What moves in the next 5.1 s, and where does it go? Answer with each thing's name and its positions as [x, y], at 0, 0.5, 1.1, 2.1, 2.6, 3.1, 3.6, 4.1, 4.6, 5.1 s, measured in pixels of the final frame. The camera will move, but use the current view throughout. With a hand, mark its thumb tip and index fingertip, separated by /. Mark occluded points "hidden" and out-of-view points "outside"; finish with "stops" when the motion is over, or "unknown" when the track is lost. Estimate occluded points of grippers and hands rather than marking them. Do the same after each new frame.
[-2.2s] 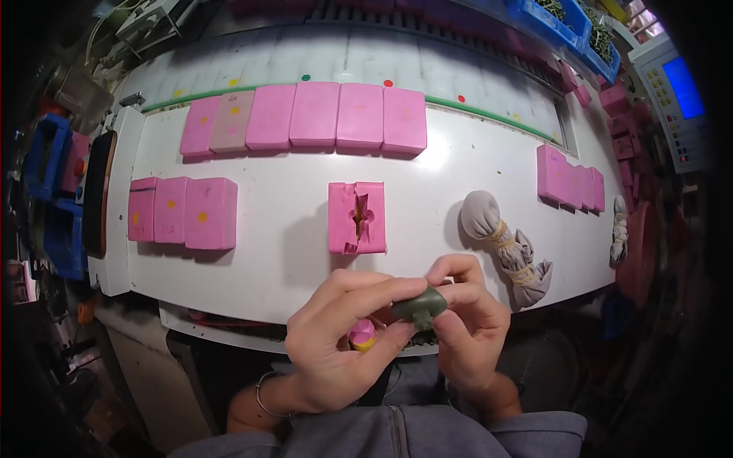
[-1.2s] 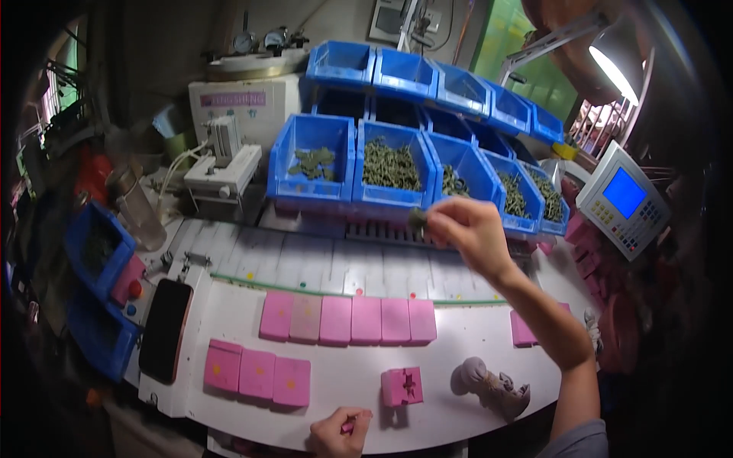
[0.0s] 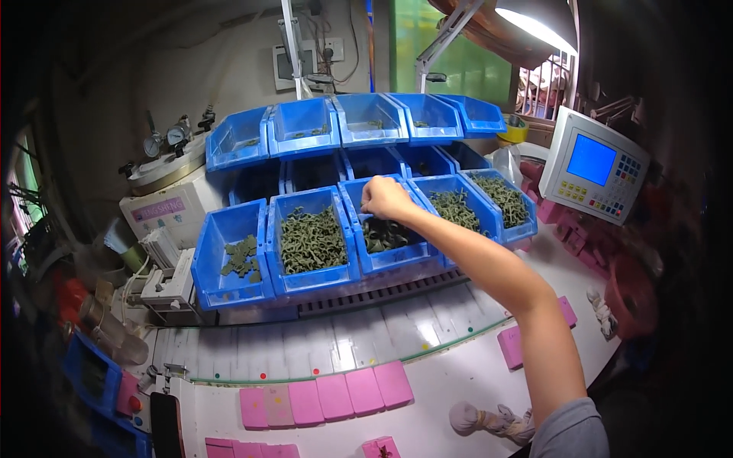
pink rubber mold: [381, 449] [381, 449] [381, 449] [381, 449] [381, 449] [381, 449] [381, 449] [397, 437] [404, 434] [404, 443]
pink and yellow mold core: hidden hidden hidden hidden outside outside [468, 405] hidden hidden hidden
left hand: outside outside outside outside outside/[348, 452] outside outside [402, 441]/[374, 424] [402, 430]/[388, 414] outside/[398, 432]
right hand: [364, 210]/[369, 205] [384, 178]/[376, 175] [381, 178]/[381, 173] [333, 179]/[333, 177] [476, 386]/[462, 380] outside [471, 413]/[471, 390] [468, 404]/[467, 376] [433, 453]/[427, 437] [394, 409]/[392, 404]

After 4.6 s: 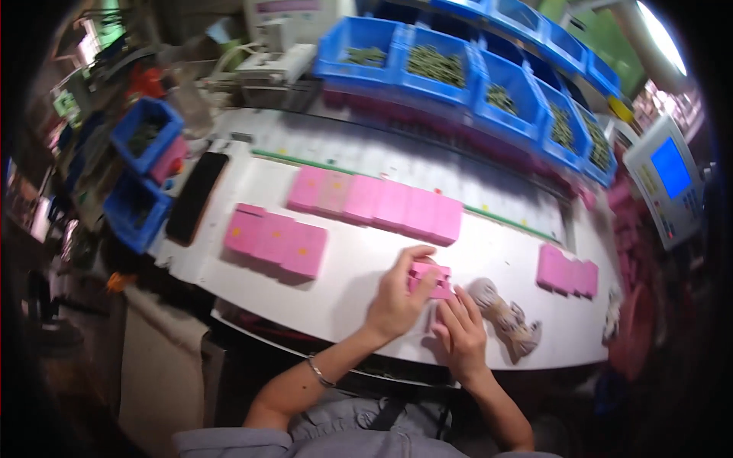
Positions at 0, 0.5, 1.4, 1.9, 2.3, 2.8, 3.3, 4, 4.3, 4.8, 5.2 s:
pink rubber mold: [431, 281] [425, 290] [422, 301] [422, 300] [422, 295] [422, 289] [413, 296] stops
pink and yellow mold core: hidden hidden hidden hidden hidden [442, 309] [439, 305] [438, 314] [432, 322] [439, 305] [435, 302]
tied gray cloth powder pouch: [503, 317] [503, 317] [441, 279] [441, 287] [446, 294] [513, 306] stops
left hand: [434, 271]/[429, 251] [430, 313]/[433, 268] [426, 330]/[427, 252] [427, 329]/[428, 249] [425, 330]/[431, 255] [434, 309]/[442, 274] [421, 320]/[419, 270] [412, 324]/[409, 272] stops
right hand: [437, 323]/[444, 300] [435, 250]/[432, 248] [461, 315]/[441, 280] [451, 318]/[427, 288] [478, 332]/[449, 291] [449, 334]/[461, 302] [425, 323]/[445, 288] [424, 337]/[443, 300] [430, 339]/[441, 312] [443, 346]/[437, 308] [456, 342]/[448, 307]

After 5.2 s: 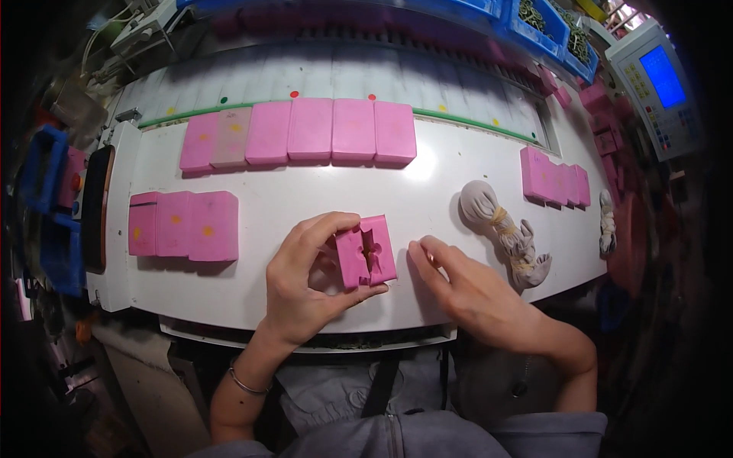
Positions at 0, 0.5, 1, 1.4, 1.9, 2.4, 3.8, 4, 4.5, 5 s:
pink rubber mold: [365, 252] [358, 252] [350, 260] [350, 258] [353, 255] [348, 265] [328, 266] [350, 267] [356, 262] [158, 85]
pink and yellow mold core: [399, 259] [379, 275] [359, 250] [355, 247] [363, 246] hidden hidden hidden hidden hidden
left hand: [381, 284]/[355, 218] [375, 283]/[349, 221] [357, 291]/[339, 223] [355, 294]/[333, 218] [373, 294]/[345, 215] [385, 292]/[343, 212] [330, 297]/[325, 238] [349, 291]/[339, 227] [344, 289]/[339, 225] [157, 91]/[164, 91]
right hand: [441, 289]/[421, 247] [380, 303]/[381, 232] [368, 292]/[361, 212] [370, 280]/[362, 198] [376, 269]/[374, 186] [368, 288]/[362, 219] [363, 260]/[349, 234] [358, 290]/[358, 228] [363, 285]/[363, 237] [353, 221]/[351, 190]

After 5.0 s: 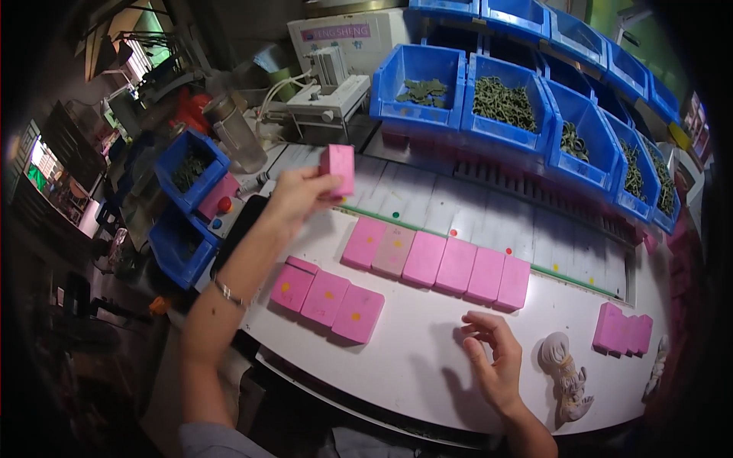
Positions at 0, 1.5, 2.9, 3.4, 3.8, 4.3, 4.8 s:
pink rubber mold: [359, 315] [454, 363] [432, 354] [453, 327] stops
green wax ring: hidden hidden [446, 362] [491, 359] [477, 392] [469, 394] [492, 418]
pink and yellow mold core: hidden hidden [445, 371] [478, 359] [469, 390] [463, 393] [479, 420]
small pink and yellow core piece: hidden hidden hidden [501, 361] [493, 391] [509, 379] [518, 363]
left hand: [338, 177]/[340, 177] [439, 378]/[459, 334] [434, 376]/[432, 322] [455, 378]/[479, 339] [465, 396]/[475, 379] [459, 394]/[468, 380] [462, 423]/[489, 407]
right hand: [464, 341]/[471, 318] [439, 382]/[448, 365] [444, 380]/[460, 345] [462, 374]/[484, 345] [490, 388]/[478, 390] [508, 384]/[509, 373] [473, 425]/[489, 411]

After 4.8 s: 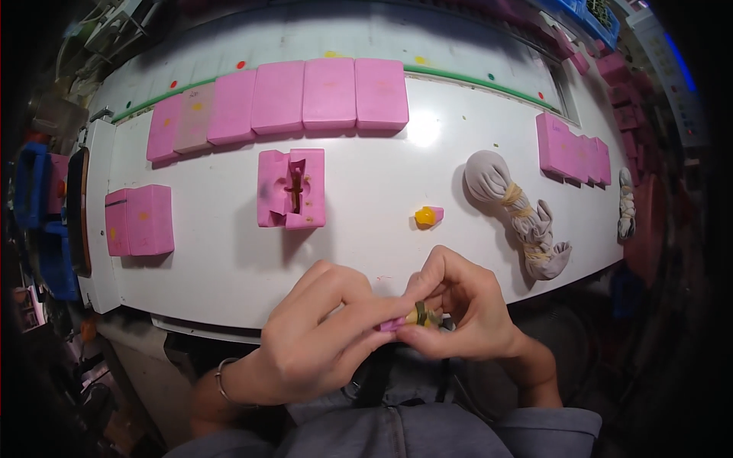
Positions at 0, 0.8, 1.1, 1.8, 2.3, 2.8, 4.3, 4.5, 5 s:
green wax ring: [421, 314] [436, 310] [441, 293] [393, 295] [398, 305] [391, 290] hidden hidden hidden
pink and yellow mold core: [401, 322] [409, 315] [341, 298] [355, 307] [364, 307] [358, 297] [353, 266] [360, 249] [371, 261]
small pink and yellow core piece: [428, 216] [428, 216] [428, 216] [428, 216] [428, 216] [428, 216] [428, 216] [428, 216] [412, 255]
left hand: [381, 328]/[405, 302] [391, 323]/[401, 294] [330, 330]/[341, 264] [392, 316]/[397, 271] [393, 321]/[410, 281] [389, 307]/[405, 268] [382, 261]/[366, 232] [367, 255]/[369, 230] [380, 276]/[376, 240]
right hand: [396, 332]/[413, 302] [409, 329]/[435, 296] [431, 320]/[452, 298] [427, 297]/[425, 283] [425, 299]/[417, 332] [415, 302]/[427, 291] outside [526, 122]/[512, 92] [415, 266]/[423, 241]

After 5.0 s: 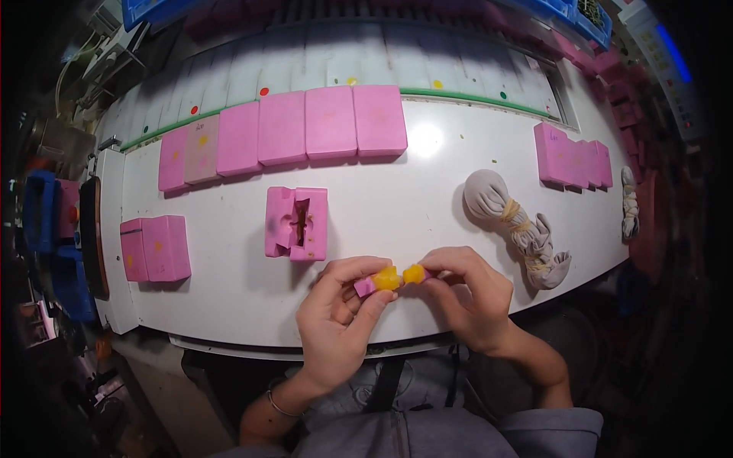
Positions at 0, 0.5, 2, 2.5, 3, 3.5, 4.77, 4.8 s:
tied gray cloth powder pouch: [515, 223] [515, 223] [515, 223] [515, 223] [515, 223] [515, 223] [363, 231] [374, 228]
pink rubber mold: [297, 223] [297, 223] [297, 223] [346, 237] [376, 261] [358, 246] [367, 254] [369, 248]
pink and yellow mold core: [379, 281] [404, 297] hidden [474, 197] [453, 220] [426, 247] hidden hidden
small pink and yellow core piece: [417, 274] [429, 288] hidden [492, 180] [468, 202] [438, 228] hidden hidden
left hand: [388, 293]/[383, 261] [407, 308]/[413, 275] [296, 259]/[264, 214] [342, 227]/[324, 182] [380, 273]/[352, 234] [392, 290]/[337, 200] [397, 284]/[345, 173] [397, 285]/[346, 174]
right hand: [421, 282]/[427, 260] [439, 294]/[432, 275] [483, 205]/[493, 160] [451, 220]/[472, 169] [394, 209]/[391, 206] [439, 177]/[445, 132] [427, 252]/[380, 213] [434, 250]/[388, 209]

